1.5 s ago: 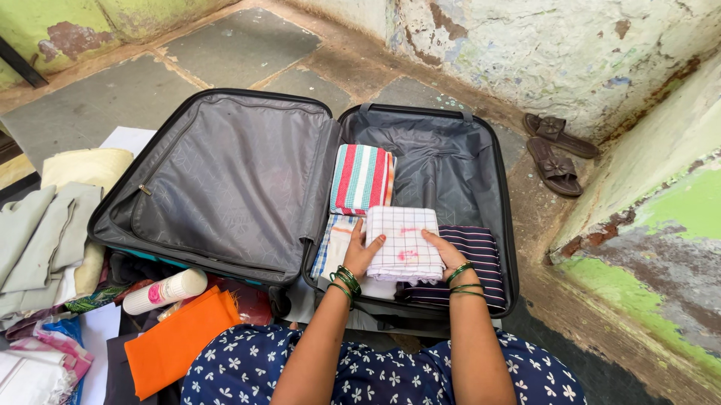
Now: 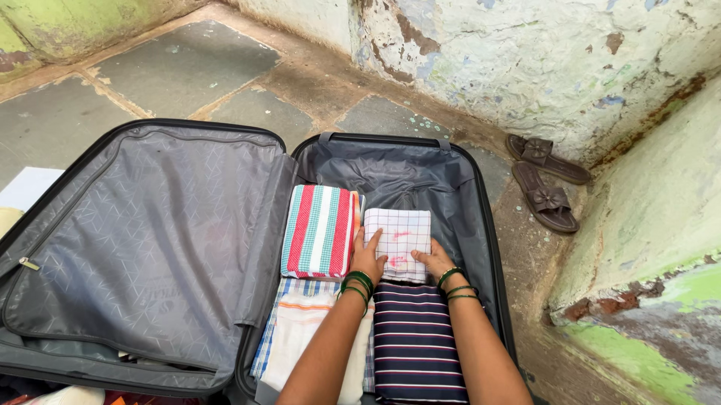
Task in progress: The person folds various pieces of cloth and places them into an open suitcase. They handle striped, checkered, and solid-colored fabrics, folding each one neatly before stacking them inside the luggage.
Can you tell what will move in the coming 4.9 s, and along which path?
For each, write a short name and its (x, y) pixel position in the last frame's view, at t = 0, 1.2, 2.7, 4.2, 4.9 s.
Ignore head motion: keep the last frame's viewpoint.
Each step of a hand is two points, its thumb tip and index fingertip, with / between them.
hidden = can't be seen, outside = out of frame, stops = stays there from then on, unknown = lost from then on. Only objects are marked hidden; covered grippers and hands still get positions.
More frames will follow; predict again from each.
white cloth with thin grid checks: (398, 243) (394, 248) (386, 255) hidden hidden
left hand: (385, 261)/(380, 230) (396, 261)/(383, 239) (388, 277)/(375, 247) outside outside
right hand: (412, 252)/(415, 239) (410, 245)/(435, 218) (396, 260)/(401, 240) outside outside

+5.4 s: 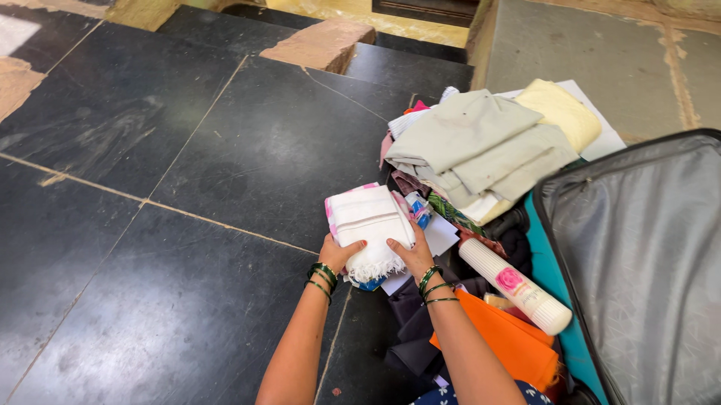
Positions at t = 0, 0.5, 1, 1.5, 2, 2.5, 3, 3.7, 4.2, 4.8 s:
white fringed towel with blue label: (370, 230) (456, 246) (713, 388) outside outside outside outside outside outside outside
pink and white checkered cloth: (337, 209) (431, 232) (615, 276) outside (673, 403) stops
left hand: (363, 242)/(343, 235) (449, 264)/(439, 248) (694, 401)/(638, 333) outside/(703, 386) outside/(695, 395) (696, 391)/(719, 389) outside outside outside outside
right hand: (387, 241)/(407, 221) (490, 256)/(508, 225) outside outside outside outside outside outside outside outside

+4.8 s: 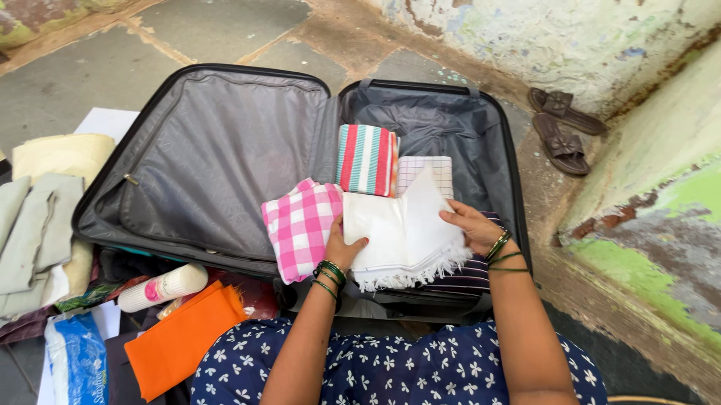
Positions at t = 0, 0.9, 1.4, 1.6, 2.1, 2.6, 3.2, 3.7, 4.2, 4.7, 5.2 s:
white fringed towel with blue label: (403, 234) (392, 225) (416, 232) (402, 234) (392, 230) (390, 232) (399, 233) (421, 154) (402, 157) (386, 236) (387, 233)
left hand: (366, 240)/(344, 215) (384, 242)/(372, 215) (379, 237)/(358, 213) (380, 239)/(362, 210) (352, 237)/(338, 212) (354, 238)/(337, 216) (373, 246)/(345, 223) (308, 170)/(306, 157) (287, 185)/(297, 172) (304, 272)/(312, 263) (388, 222)/(392, 249)
right hand: (444, 215)/(436, 206) (382, 243)/(405, 219) (435, 228)/(426, 211) (433, 227)/(425, 208) (434, 224)/(450, 195) (410, 220)/(412, 221) (409, 233)/(402, 213) (508, 99)/(504, 98) (507, 171)/(498, 167) (480, 262)/(469, 261) (478, 227)/(472, 223)

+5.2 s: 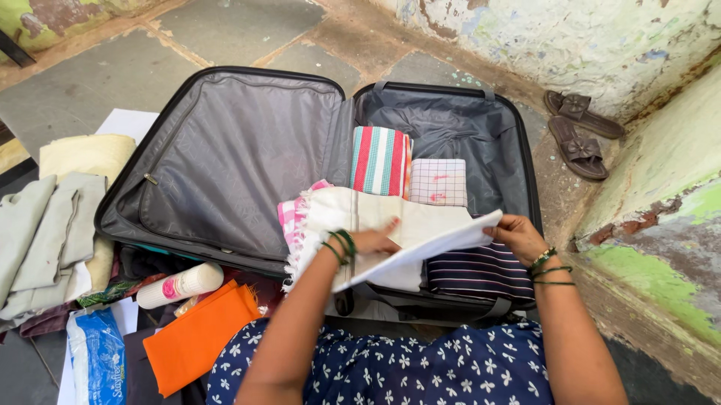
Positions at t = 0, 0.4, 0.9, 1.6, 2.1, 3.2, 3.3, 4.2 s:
white fringed towel with blue label: (394, 234) (404, 215) (399, 222) (394, 225) (394, 224) (398, 219) (400, 211) (391, 227)
left hand: (395, 223)/(399, 250) (318, 222)/(329, 213) (326, 206)/(319, 215) (382, 228)/(373, 209) (384, 228)/(367, 208) (395, 250)/(378, 213) (388, 242)/(377, 202) (410, 252)/(405, 239)
right hand: (487, 230)/(481, 225) (491, 209)/(487, 210) (478, 221)/(488, 220) (381, 227)/(390, 215) (402, 233)/(419, 217) (421, 232)/(412, 212) (433, 223)/(429, 201) (426, 220)/(403, 196)

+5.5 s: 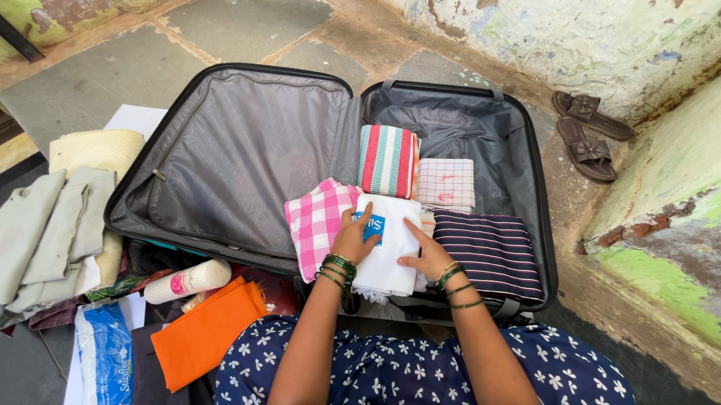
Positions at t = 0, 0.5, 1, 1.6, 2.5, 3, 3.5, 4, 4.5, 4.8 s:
white fringed towel with blue label: (386, 244) (386, 245) (387, 246) (393, 237) (448, 169) (446, 172) (441, 172) (442, 170) (440, 177) (440, 177)
left hand: (378, 239)/(369, 201) (382, 236)/(370, 208) (383, 235)/(356, 205) (386, 227)/(354, 199) (435, 187)/(428, 157) (436, 193)/(429, 170) (443, 200)/(429, 176) (449, 205)/(435, 178) (355, 206)/(344, 178) (311, 227)/(280, 211)
right hand: (395, 262)/(403, 219) (380, 230)/(391, 212) (391, 232)/(412, 217) (400, 235)/(411, 206) (458, 184)/(475, 161) (442, 196)/(457, 173) (445, 193)/(453, 172) (444, 197)/(451, 181) (396, 217)/(401, 194) (362, 229)/(376, 206)

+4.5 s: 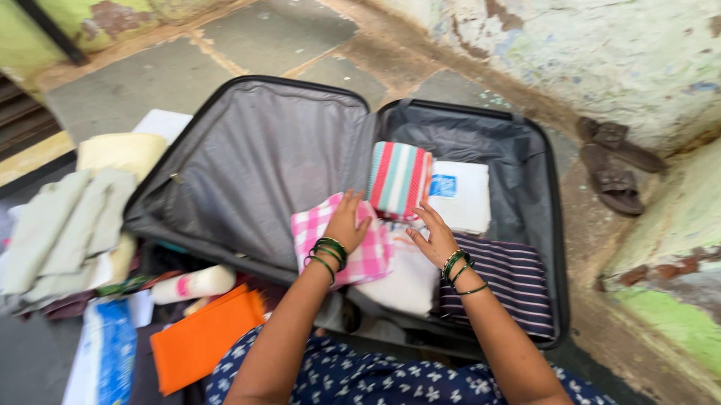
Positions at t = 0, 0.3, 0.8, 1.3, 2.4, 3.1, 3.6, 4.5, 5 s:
pink and white checkered cloth: (340, 241) (345, 240) (344, 241) (328, 237) (417, 247) (418, 251) (455, 198) (452, 174) (428, 258)
left hand: (369, 218)/(359, 191) (324, 236)/(295, 218) (336, 245)/(303, 221) (293, 228)/(300, 223) (326, 244)/(293, 224) (361, 260)/(358, 243) (348, 187)/(351, 174) (348, 182)/(351, 171) (341, 288)/(346, 282)
right hand: (409, 232)/(415, 210) (374, 242)/(390, 220) (372, 244)/(387, 242) (362, 214)/(363, 208) (470, 249)/(489, 223) (388, 245)/(384, 232) (543, 143)/(531, 129) (567, 173)/(560, 159) (531, 301)/(517, 298)

